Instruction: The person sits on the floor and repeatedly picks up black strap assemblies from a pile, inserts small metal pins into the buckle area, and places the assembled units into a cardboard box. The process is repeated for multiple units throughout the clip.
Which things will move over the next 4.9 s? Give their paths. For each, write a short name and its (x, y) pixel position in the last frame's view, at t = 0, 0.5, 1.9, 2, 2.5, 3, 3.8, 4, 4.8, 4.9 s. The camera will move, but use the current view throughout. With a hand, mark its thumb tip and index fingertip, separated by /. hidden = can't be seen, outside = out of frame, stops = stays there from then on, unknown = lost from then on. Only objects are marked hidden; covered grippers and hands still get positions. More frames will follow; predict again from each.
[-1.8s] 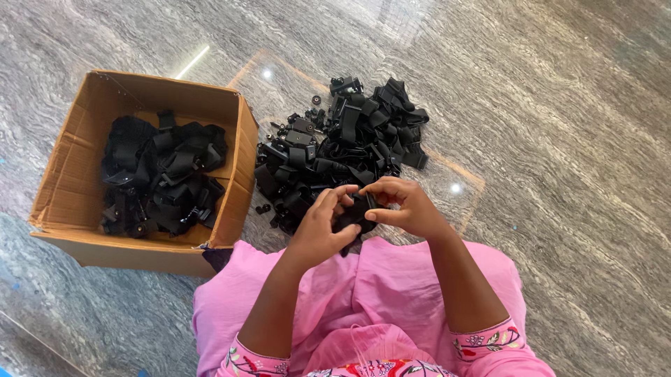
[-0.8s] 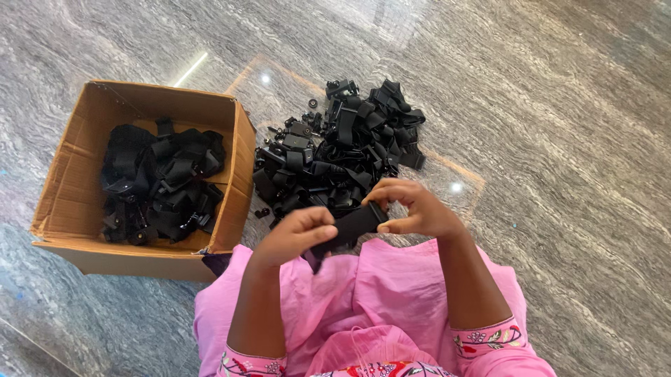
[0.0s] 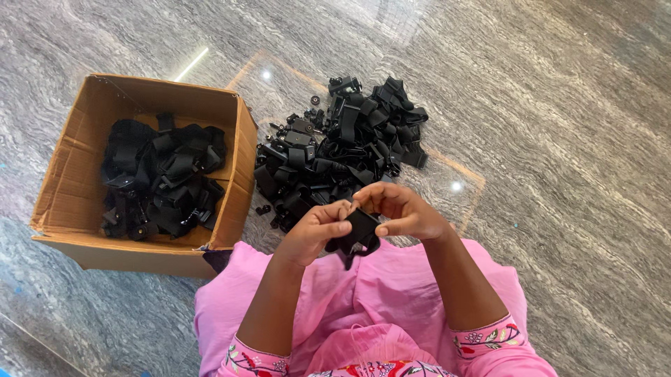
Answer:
black strap assembly with phone clamp: (356, 232) (357, 252) (365, 229) (365, 227) (363, 224) (323, 221) (329, 180) (368, 193) (376, 207) (382, 202)
left hand: (348, 224)/(349, 223) (348, 252)/(362, 247) (382, 237)/(366, 202) (375, 234)/(359, 203) (353, 228)/(352, 221) (297, 196)/(319, 194) (301, 198)/(292, 169) (315, 213)/(326, 203) (328, 194)/(358, 203) (324, 195)/(347, 198)
right hand: (378, 232)/(359, 197) (379, 257)/(363, 209) (368, 214)/(371, 221) (371, 207)/(376, 217) (384, 189)/(386, 197) (365, 239)/(341, 202) (372, 183)/(381, 170) (417, 150)/(426, 145) (439, 182)/(435, 159) (451, 176)/(445, 153)

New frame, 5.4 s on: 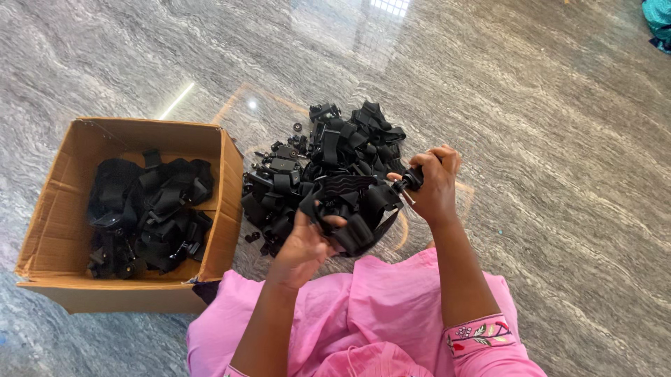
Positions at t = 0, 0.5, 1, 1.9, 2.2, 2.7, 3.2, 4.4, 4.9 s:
black strap assembly with phone clamp: (359, 206) (372, 207) (365, 227) (342, 257) (340, 243) (309, 227) (313, 226) (334, 220) (317, 214)
left hand: (321, 244)/(317, 204) (291, 237)/(305, 200) (323, 218)/(327, 208) (332, 267)/(351, 230) (329, 224)/(344, 215) (299, 209)/(307, 198) (302, 210)/(311, 198) (330, 232)/(330, 215) (312, 217)/(308, 205)
right hand: (390, 174)/(414, 163) (451, 155)/(459, 164) (381, 181)/(399, 189) (336, 203)/(346, 199) (333, 206)/(319, 195) (321, 230)/(326, 223) (326, 216)/(332, 222) (354, 182)/(357, 173) (328, 216)/(327, 220)

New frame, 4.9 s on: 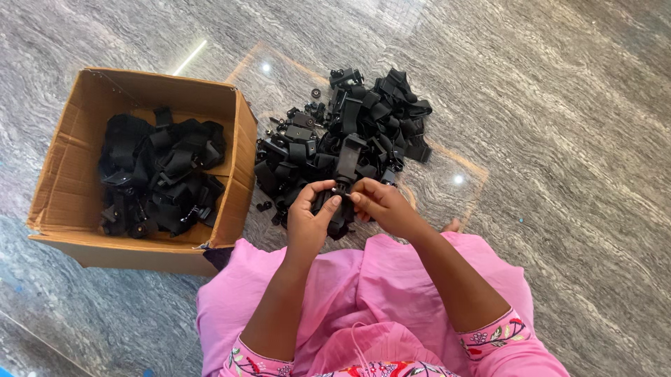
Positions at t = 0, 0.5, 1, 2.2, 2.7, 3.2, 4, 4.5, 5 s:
black strap assembly with phone clamp: (342, 194) (344, 195) (333, 200) (333, 210) (337, 207) (332, 206) stops
left hand: (338, 197)/(334, 184) (343, 198)/(337, 185) (336, 193)/(333, 177) (328, 187)/(335, 178) (332, 188)/(338, 176) (325, 185)/(332, 172) stops
right hand: (354, 196)/(352, 200) (354, 205)/(356, 199) (355, 206)/(350, 198) (341, 210)/(346, 207) (351, 208)/(353, 204) (347, 202)/(348, 202) (347, 202)/(346, 198) (347, 203)/(349, 199) (348, 208)/(349, 201)

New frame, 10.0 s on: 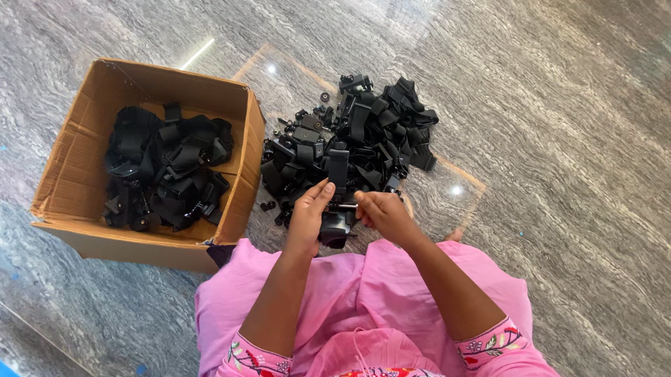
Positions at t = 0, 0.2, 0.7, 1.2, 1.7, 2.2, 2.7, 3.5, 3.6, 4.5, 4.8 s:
black strap assembly with phone clamp: (335, 209) (336, 211) (333, 209) (337, 206) (338, 238) (341, 219) (337, 212) (334, 211) (334, 211) (336, 209) (335, 205)
left hand: (329, 185)/(338, 178) (329, 184)/(337, 177) (326, 183)/(333, 176) (319, 185)/(338, 189) (320, 206)/(357, 209) (329, 198)/(353, 191) (328, 189)/(339, 176) stops
right hand: (353, 201)/(354, 211) (354, 212)/(353, 203) (352, 207)/(349, 204) (369, 209)/(373, 201) (369, 256)/(372, 251) (358, 233)/(358, 223) (361, 214)/(358, 202) (357, 205)/(357, 206) (355, 214)/(353, 201) (355, 204)/(356, 198) (351, 208)/(351, 203)

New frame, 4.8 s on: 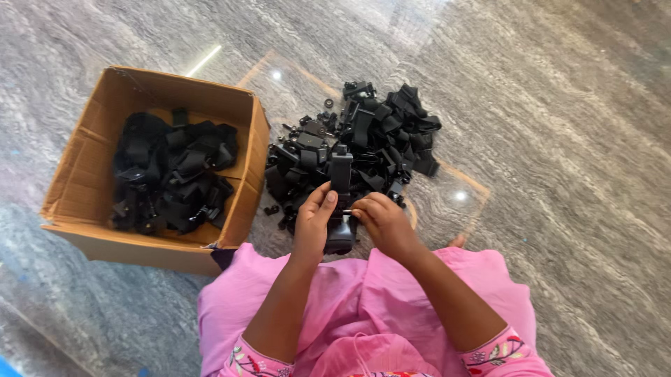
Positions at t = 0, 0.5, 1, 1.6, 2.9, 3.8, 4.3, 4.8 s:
black strap assembly with phone clamp: (340, 209) (340, 214) (346, 218) (371, 213) (371, 260) (371, 235) (358, 232) (341, 209)
left hand: (332, 192)/(341, 181) (331, 190)/(341, 185) (339, 198)/(351, 192) (356, 229)/(365, 190) (367, 218)/(401, 246) (364, 203)/(381, 218) (343, 202)/(362, 205) (326, 193)/(342, 196)
right hand: (355, 213)/(356, 208) (356, 217)/(356, 208) (361, 212)/(365, 212) (403, 178)/(404, 167) (354, 230)/(357, 195) (395, 189)/(398, 150) (368, 205)/(365, 159) (352, 214)/(349, 206)

